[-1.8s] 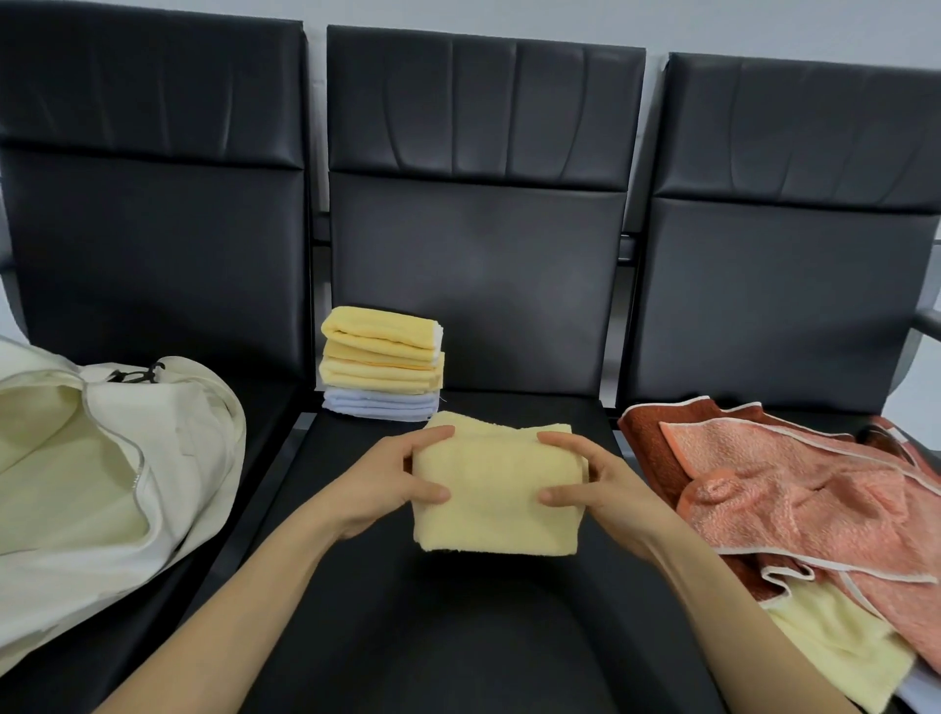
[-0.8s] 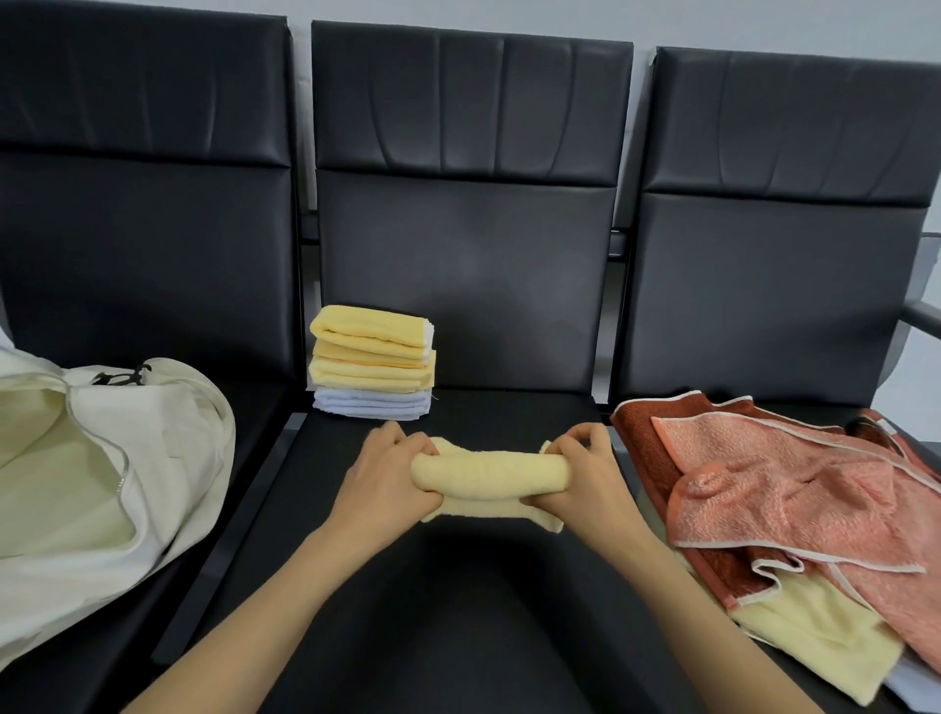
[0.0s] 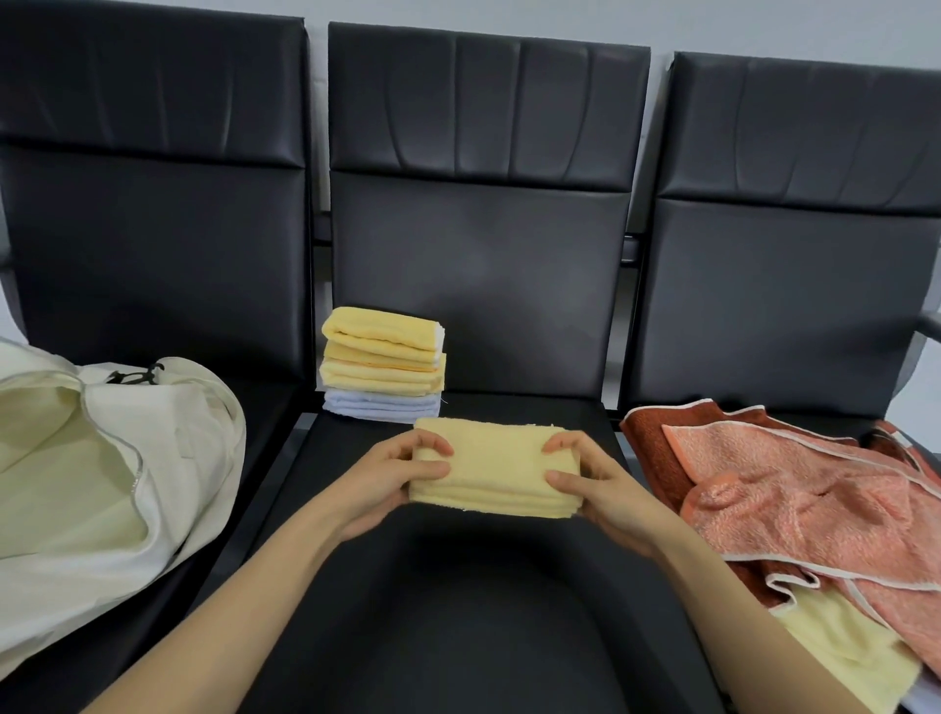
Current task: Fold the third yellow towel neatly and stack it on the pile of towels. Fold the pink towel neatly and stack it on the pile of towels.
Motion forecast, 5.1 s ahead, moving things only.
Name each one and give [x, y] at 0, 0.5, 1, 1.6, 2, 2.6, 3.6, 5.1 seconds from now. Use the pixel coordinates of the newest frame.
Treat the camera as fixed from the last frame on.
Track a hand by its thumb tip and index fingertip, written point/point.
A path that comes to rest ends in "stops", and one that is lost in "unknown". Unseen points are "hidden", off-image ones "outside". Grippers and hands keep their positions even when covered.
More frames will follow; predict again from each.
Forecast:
pale yellow towel: [494, 467] [398, 278] [381, 310] stops
pink patterned towel: [816, 508] [816, 508] [816, 508] [816, 508] [816, 508] outside outside [485, 493]
left hand: [450, 467]/[453, 457] [353, 285]/[369, 274] [343, 318]/[361, 307] [511, 363]/[515, 340] [704, 490]/[701, 457] [754, 550]/[762, 531] [721, 446]/[725, 444] [434, 530]/[456, 510]
right hand: [546, 475]/[544, 454] [432, 287]/[425, 273] [411, 309]/[412, 298] [576, 372]/[575, 355] [786, 495]/[791, 467] [846, 557]/[825, 534] [842, 528]/[829, 495] [490, 548]/[484, 527]

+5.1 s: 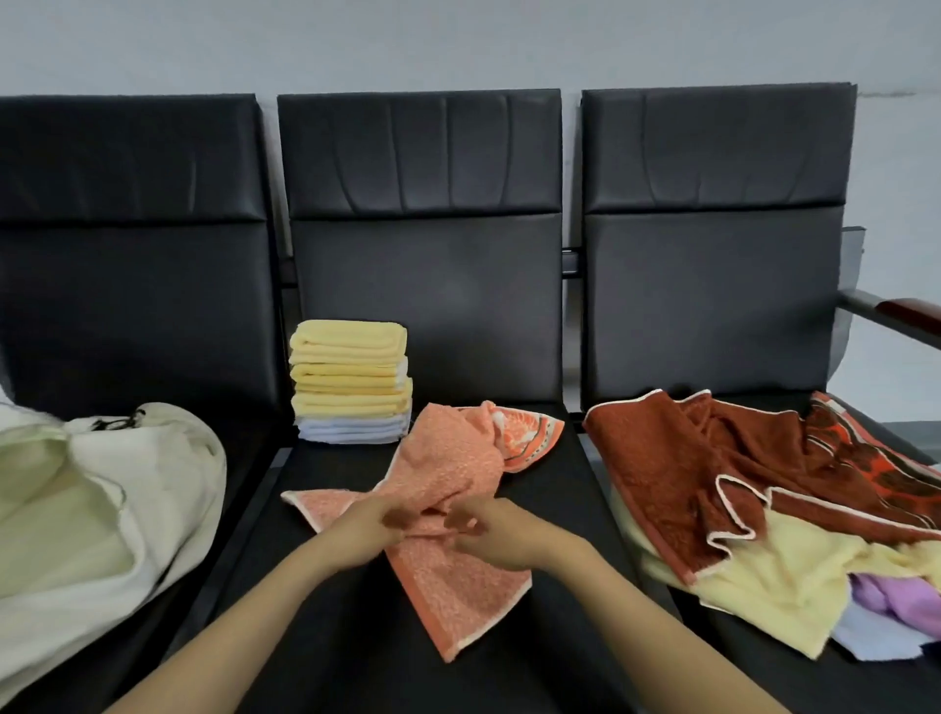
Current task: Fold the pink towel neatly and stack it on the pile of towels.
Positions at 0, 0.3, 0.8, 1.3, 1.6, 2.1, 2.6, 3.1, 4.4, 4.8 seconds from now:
pink patterned towel: [445, 493] [433, 494] [448, 484] [421, 540] [425, 536] [430, 534] [436, 522] [437, 518] [460, 535] [435, 596]
left hand: [401, 533]/[422, 513] [407, 539]/[428, 514] [407, 484]/[411, 467] [424, 627]/[427, 582] [396, 567]/[422, 551] [439, 553]/[438, 516] [414, 521]/[429, 513] [412, 578]/[391, 552] [409, 495]/[411, 481] [365, 475]/[383, 422]
right hand: [450, 540]/[446, 524] [442, 573]/[439, 548] [496, 452]/[492, 468] [489, 591]/[483, 579] [482, 589]/[470, 537] [479, 597]/[480, 573] [466, 524]/[467, 498] [523, 507]/[491, 492] [564, 455]/[560, 448] [580, 470]/[558, 416]

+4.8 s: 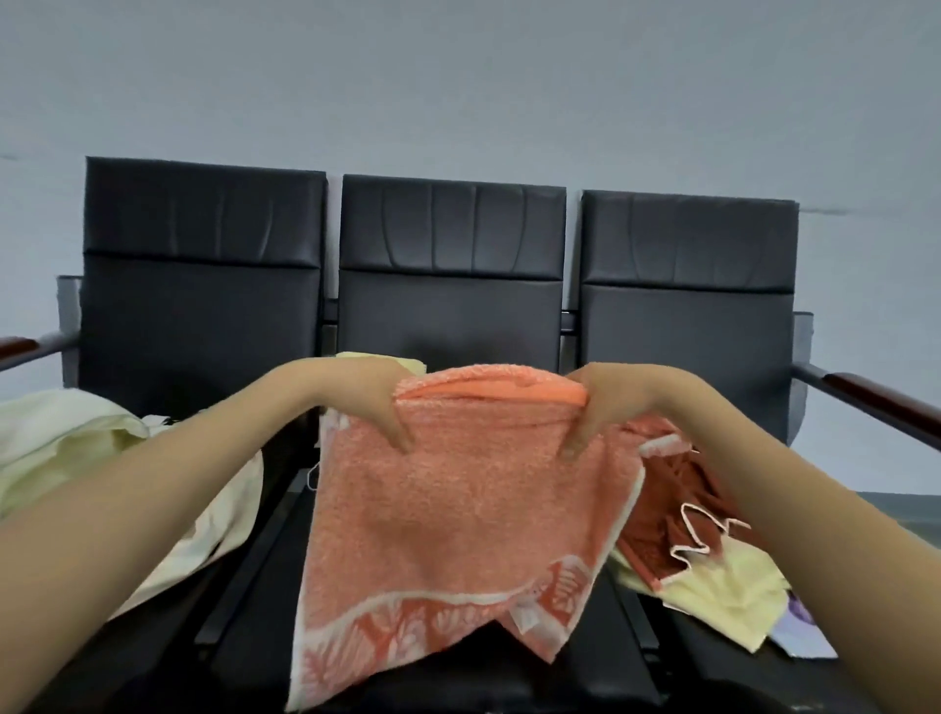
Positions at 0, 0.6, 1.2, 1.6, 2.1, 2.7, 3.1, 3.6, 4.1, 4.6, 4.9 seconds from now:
pink patterned towel: [470, 508] [478, 407] [462, 565] [465, 571] [461, 583] [462, 577] [458, 586] [457, 592] [467, 482] [478, 415] [485, 503]
left hand: [414, 449]/[425, 418] [386, 413]/[396, 386] [400, 591]/[394, 555] [423, 534]/[397, 551] [452, 531]/[436, 538] [371, 472]/[366, 483] [377, 467]/[369, 478] [384, 492]/[370, 487] [364, 376]/[361, 376] [341, 321]/[341, 339] [351, 338]/[355, 352]
right hand: [567, 459]/[552, 424] [560, 420]/[553, 390] [532, 578]/[518, 546] [536, 544]/[532, 538] [513, 473]/[516, 486] [542, 494]/[547, 497] [539, 480]/[537, 482] [540, 496]/[550, 504] [589, 417]/[589, 409] [629, 326]/[625, 352] [621, 346]/[616, 366]

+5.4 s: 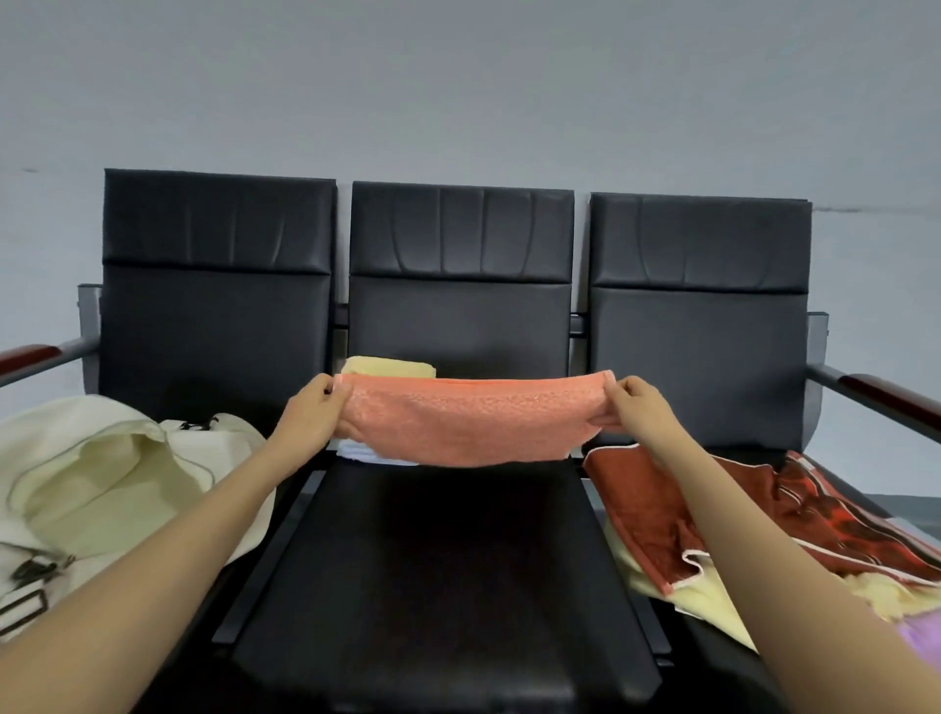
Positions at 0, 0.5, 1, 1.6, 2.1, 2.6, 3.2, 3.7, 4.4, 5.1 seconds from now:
pink patterned towel: [473, 420] [471, 569] [463, 547] [463, 520] [464, 541] [451, 530] [454, 554] [466, 560] [470, 557] [469, 550]
left hand: [350, 379]/[352, 398] [366, 501]/[351, 523] [364, 482]/[359, 499] [382, 474]/[390, 472] [387, 525]/[348, 506] [388, 481]/[387, 484] [469, 495]/[472, 482] [471, 498]/[479, 494] [467, 529]/[459, 504] [445, 542]/[409, 533]
right hand: [607, 376]/[606, 402] [584, 516]/[596, 541] [563, 494]/[570, 504] [561, 495]/[546, 480] [558, 526]/[572, 512] [460, 560]/[444, 544] [509, 547]/[496, 557] [499, 537]/[508, 545] [483, 508]/[485, 490] [489, 533]/[534, 525]

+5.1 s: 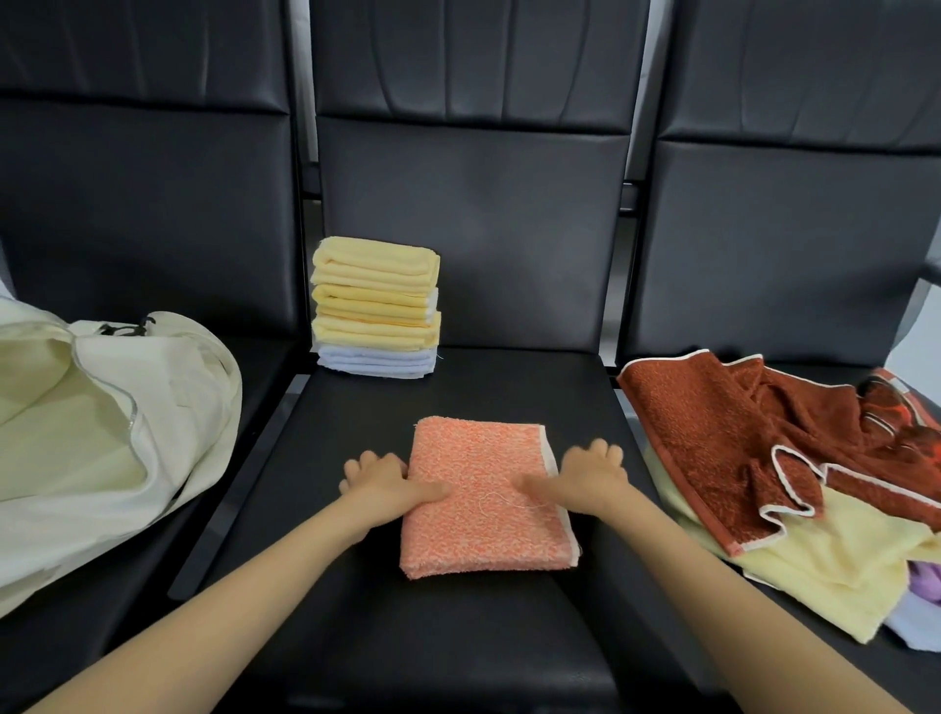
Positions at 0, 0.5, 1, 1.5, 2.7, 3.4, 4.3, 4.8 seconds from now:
pink patterned towel: [485, 495] [483, 429] [499, 421] [496, 411] [503, 397] [451, 332] [379, 231] [377, 231]
left hand: [454, 483]/[410, 465] [439, 393]/[410, 377] [459, 450]/[459, 362] [450, 433]/[443, 374] [463, 409]/[469, 390] [403, 333]/[412, 316] [339, 208]/[298, 210] [359, 248]/[355, 223]
right hand: [511, 473]/[566, 458] [529, 409]/[545, 394] [530, 454]/[529, 375] [532, 429]/[539, 392] [535, 425]/[539, 378] [505, 342]/[509, 335] [424, 223]/[449, 232] [430, 264]/[420, 233]

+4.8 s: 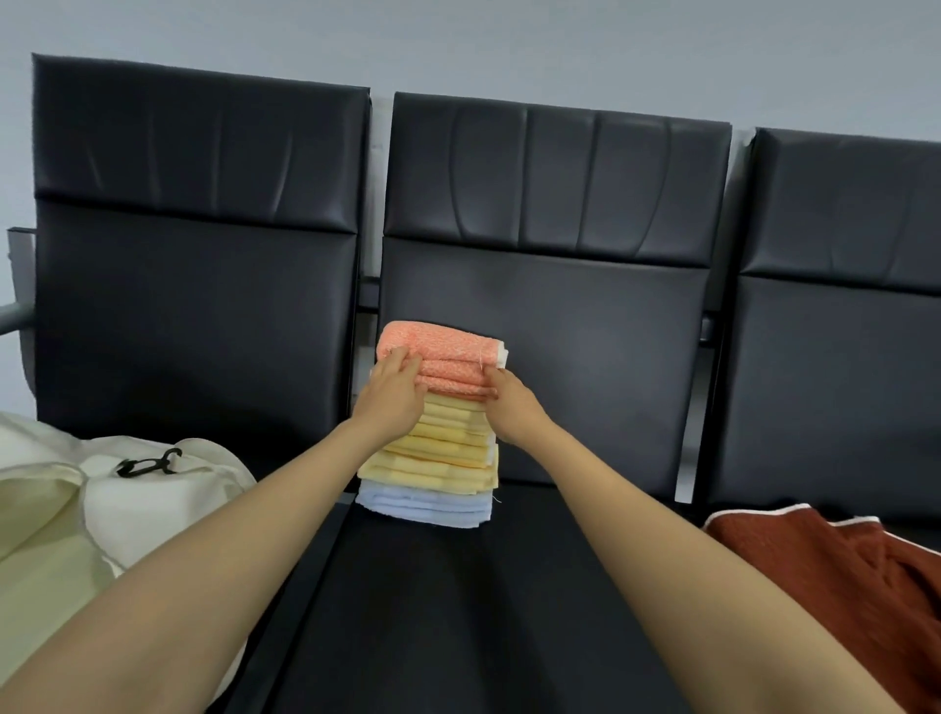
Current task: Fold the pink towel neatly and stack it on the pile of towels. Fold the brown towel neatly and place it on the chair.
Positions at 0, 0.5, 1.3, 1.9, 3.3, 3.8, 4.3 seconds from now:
brown towel with white trim: [845, 581] [845, 581] [875, 605] [881, 598] [513, 562] [529, 594] [572, 580]
left hand: [420, 378]/[416, 348] [678, 552]/[672, 514] outside outside [692, 697]/[648, 632] outside/[536, 710] [591, 660]/[576, 670]
right hand: [500, 401]/[487, 362] [791, 555]/[774, 533] outside outside [739, 639]/[727, 584] outside/[617, 683] outside/[584, 675]

